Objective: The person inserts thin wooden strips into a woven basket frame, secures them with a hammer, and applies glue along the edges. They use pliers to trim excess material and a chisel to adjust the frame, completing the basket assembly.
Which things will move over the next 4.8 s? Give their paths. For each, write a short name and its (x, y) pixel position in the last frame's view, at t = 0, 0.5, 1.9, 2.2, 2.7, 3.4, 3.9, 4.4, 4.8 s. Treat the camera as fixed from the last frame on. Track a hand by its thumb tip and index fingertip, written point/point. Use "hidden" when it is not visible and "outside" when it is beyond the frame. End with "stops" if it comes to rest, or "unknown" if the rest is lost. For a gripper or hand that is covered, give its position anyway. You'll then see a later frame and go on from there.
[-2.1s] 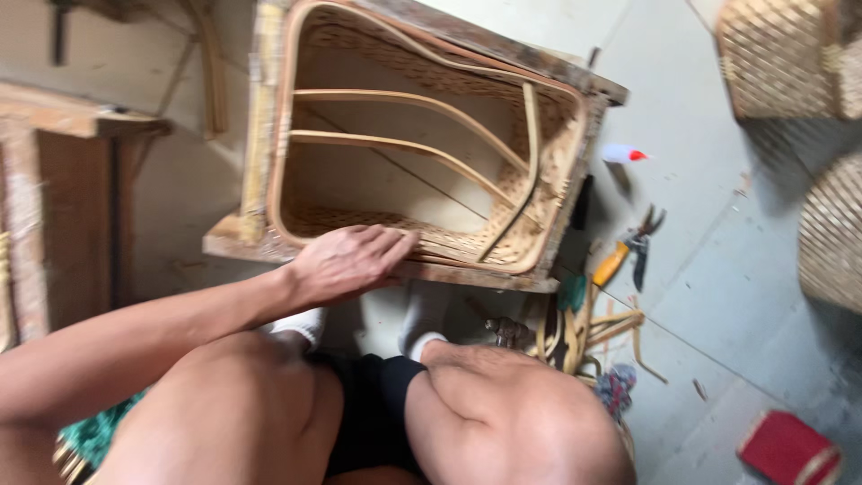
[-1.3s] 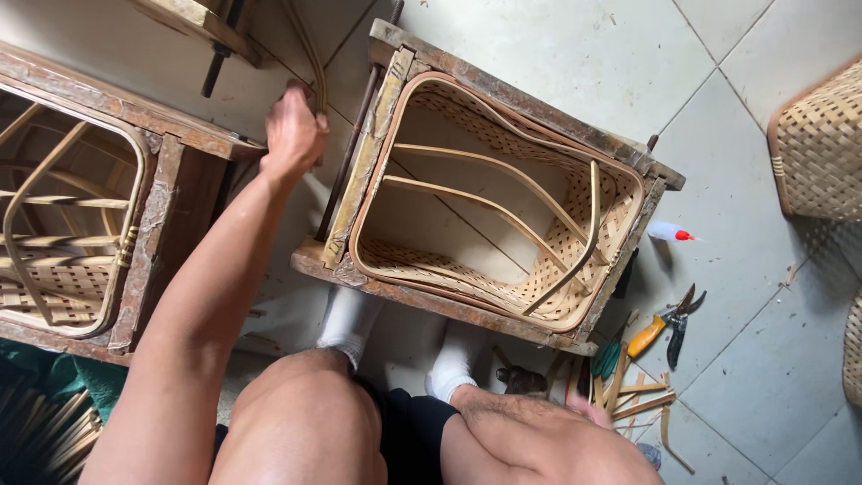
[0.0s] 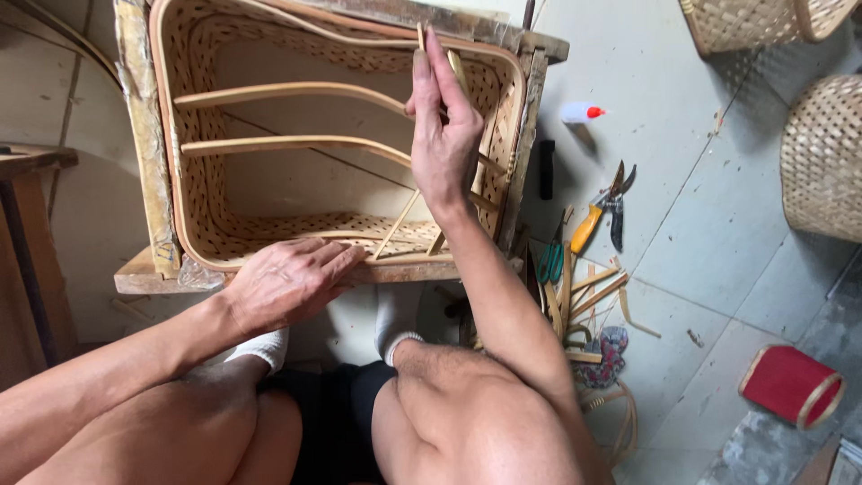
thin bamboo strip: (424, 168) (424, 173) (439, 144) stops
thin bamboo strip: hidden hidden (81, 62) (17, 21) (388, 153) (390, 139) (384, 131) (390, 129) (394, 134)
left hand: (347, 291)/(359, 247) (323, 169)/(372, 140) (122, 87)/(113, 84) (116, 93)/(98, 74) (328, 275)/(327, 221) (327, 276)/(328, 242) (346, 37)/outside (349, 23)/outside (351, 23)/outside
right hand: (420, 75)/(429, 36) (410, 87)/(414, 49) (329, 35)/outside (229, 68)/outside (398, 28)/outside (384, 64)/(391, 24) (369, 48)/(377, 15) (373, 51)/(382, 22) (379, 62)/(387, 35)

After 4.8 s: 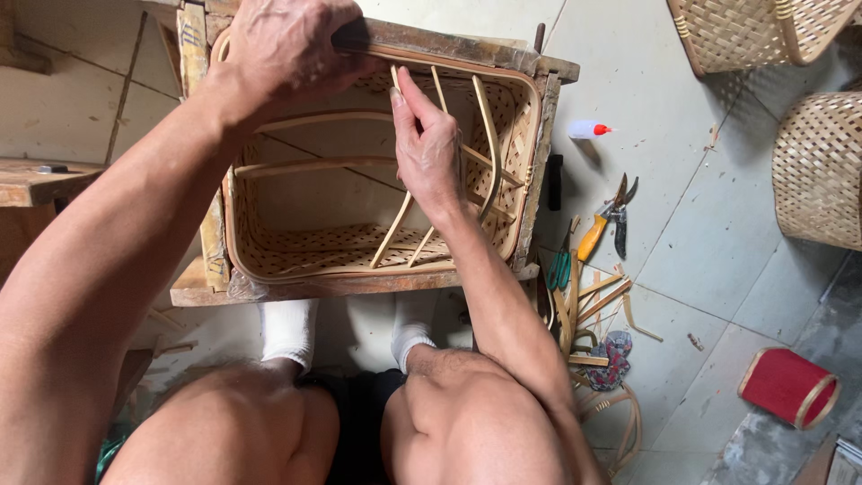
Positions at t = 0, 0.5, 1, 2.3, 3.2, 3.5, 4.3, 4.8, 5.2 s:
thin bamboo strip: (415, 171) (417, 255) stops
thin bamboo strip: hidden hidden hidden (404, 242) (391, 209) (388, 211) (387, 203) (391, 195) (387, 215)
left hand: (372, 65)/(339, 38) (361, 61)/(340, 38) (356, 58)/(330, 18) (349, 311)/(344, 248) (332, 314)/(336, 270) (328, 201)/(344, 155) (355, 58)/(330, 21) (323, 132)/(330, 97) (317, 115)/(331, 83)
right hand: (399, 101)/(405, 73) (398, 84)/(407, 51) (387, 56)/(374, 10) (396, 81)/(390, 27) (384, 124)/(392, 86) (374, 135)/(381, 91) (375, 106)/(381, 67) (359, 103)/(379, 53) (366, 94)/(368, 90)

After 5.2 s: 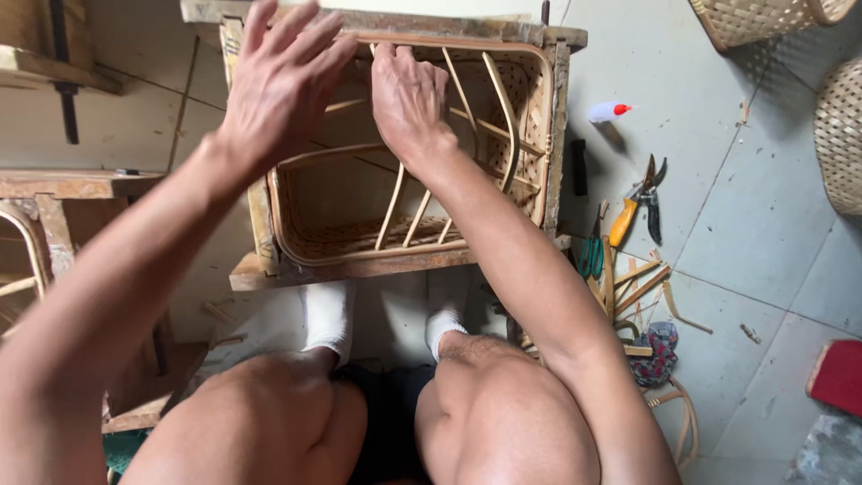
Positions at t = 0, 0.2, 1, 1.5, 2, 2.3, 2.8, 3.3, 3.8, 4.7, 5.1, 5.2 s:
hammer: hidden hidden hidden (520, 314) (577, 300) (394, 280) (347, 271) (312, 203) (308, 129) (314, 157) (269, 39) outside
thin bamboo strip: (401, 159) (406, 157) (408, 143) stops
left hand: (339, 72)/(350, 39) (354, 53)/(384, 22) (346, 127)/(361, 91) (308, 287)/(334, 256) (308, 291)/(330, 260) (314, 299)/(300, 248) (235, 238)/(242, 205) (234, 307)/(238, 279) (314, 419)/(311, 404) (278, 199)/(243, 161) (290, 202)/(232, 146) (287, 201)/(225, 133)
right hand: (387, 65)/(389, 61) (392, 60)/(394, 51) (400, 98)/(411, 74) (500, 331)/(513, 323) (560, 334)/(545, 315) (420, 303)/(402, 267) (378, 290)/(356, 256) (341, 238)/(313, 197) (352, 162)/(317, 124) (350, 178)/(321, 148) (300, 55)/(282, 31) (326, 21)/outside

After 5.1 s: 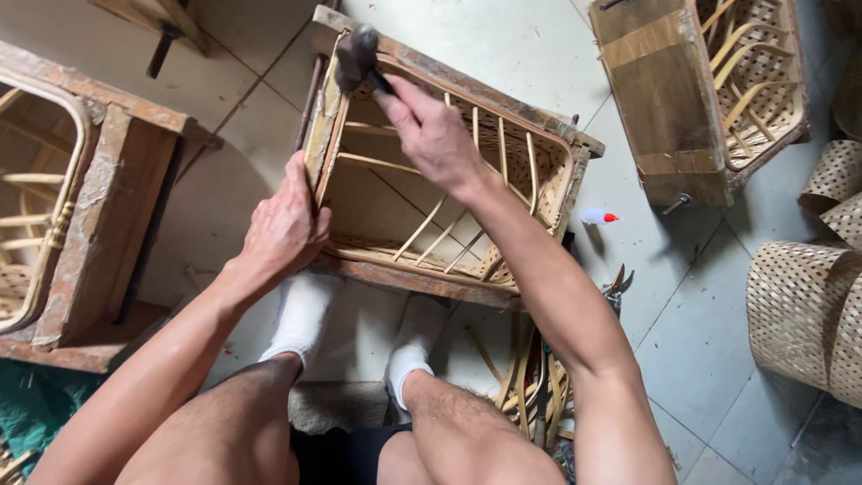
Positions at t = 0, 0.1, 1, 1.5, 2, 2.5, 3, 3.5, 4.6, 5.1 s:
hammer: (374, 78) (420, 45) (499, 93) (600, 134) (628, 183) (581, 247) (583, 251) (502, 333) (372, 252) (423, 221)
left hand: (324, 208)/(297, 146) (324, 205)/(302, 133) (328, 205)/(311, 139) (340, 291)/(360, 254) (350, 288)/(376, 256) (351, 295)/(372, 262) (351, 299)/(358, 263) (333, 290)/(381, 272) (273, 196)/(286, 187) (280, 203)/(293, 205)
right hand: (396, 97)/(383, 77) (428, 81)/(416, 61) (507, 110)/(497, 115) (591, 161)/(574, 160) (621, 202)/(609, 186) (586, 265)/(581, 246) (579, 277)/(572, 261) (508, 357)/(511, 336) (398, 275)/(387, 258) (431, 207)/(432, 249)

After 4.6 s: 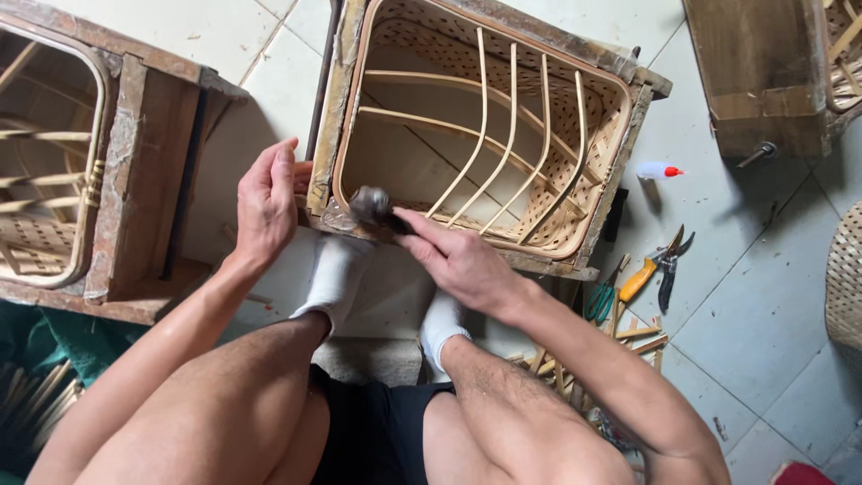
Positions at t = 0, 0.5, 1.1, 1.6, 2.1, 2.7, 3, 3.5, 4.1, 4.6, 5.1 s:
wooden mold with woven basket: (474, 128) (474, 128) (474, 128) (474, 128) (474, 128) (474, 128) (474, 128) (467, 146) (446, 102) (473, 85) (473, 91)
wooden mold with woven basket: (81, 168) (81, 168) (81, 168) (81, 168) (81, 168) (85, 126) (94, 92) outside stops
hammer: (388, 218) (443, 185) (354, 213) (416, 48) outside (582, 305) (563, 308) (534, 302) (578, 136) (480, 101) (375, 106)
thin bamboo strip: (547, 141) (547, 141) (547, 141) (547, 141) (547, 141) (547, 141) (547, 141) (547, 141) (505, 54) (507, 39) (507, 39)
thin bamboo strip: (513, 135) (513, 135) (513, 135) (513, 135) (513, 135) (513, 135) (513, 135) (513, 135) (469, 73) (500, 91) (500, 91)
thin bamboo strip: (483, 125) (483, 125) (483, 125) (483, 125) (483, 125) (483, 125) (483, 125) (483, 125) (437, 85) (460, 128) (460, 128)
left hand: (287, 160)/(302, 151) (293, 167)/(309, 170) (295, 175)/(309, 178) (320, 169)/(316, 166) (326, 161)/(296, 103) (14, 212)/(43, 194) (103, 203)/(116, 196) outside (309, 68)/(281, 73) (338, 157)/(333, 129) (274, 138)/(321, 137)
right hand: (416, 243)/(405, 225) (452, 169)/(453, 215) (382, 220)/(392, 213) (435, 70)/(428, 69) (470, 40)/(463, 63) (558, 322)/(556, 323) (544, 326)/(541, 328) (529, 322)/(522, 302) (562, 157)/(553, 154) (482, 145)/(482, 131) (399, 133)/(388, 100)

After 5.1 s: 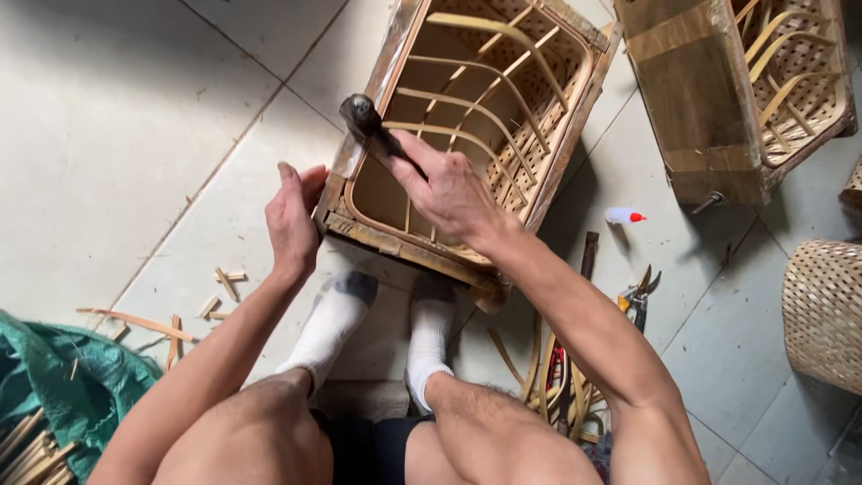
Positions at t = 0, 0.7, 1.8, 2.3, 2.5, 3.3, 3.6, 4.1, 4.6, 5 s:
wooden mold with woven basket: (465, 128) (474, 130) (449, 149) stops
hammer: (380, 137) (423, 73) (580, 132) outside outside (617, 50) (612, 53) (581, 244) (519, 318) (475, 306)
left hand: (282, 163)/(323, 165) (375, 189)/(330, 138) (368, 273)/(405, 242) (360, 264)/(412, 240) (375, 271)/(397, 229) (379, 273)/(396, 234) (376, 276)/(395, 236) (372, 282)/(391, 245) (369, 284)/(402, 256) (365, 284)/(413, 270)
right hand: (401, 162)/(391, 133) (424, 105)/(413, 87) (576, 159)/(562, 145) outside (551, 6)/(536, 29) (620, 69)/(605, 59) (611, 77)/(593, 73) (580, 264)/(583, 235) (518, 341)/(527, 310) (488, 336)/(499, 305)

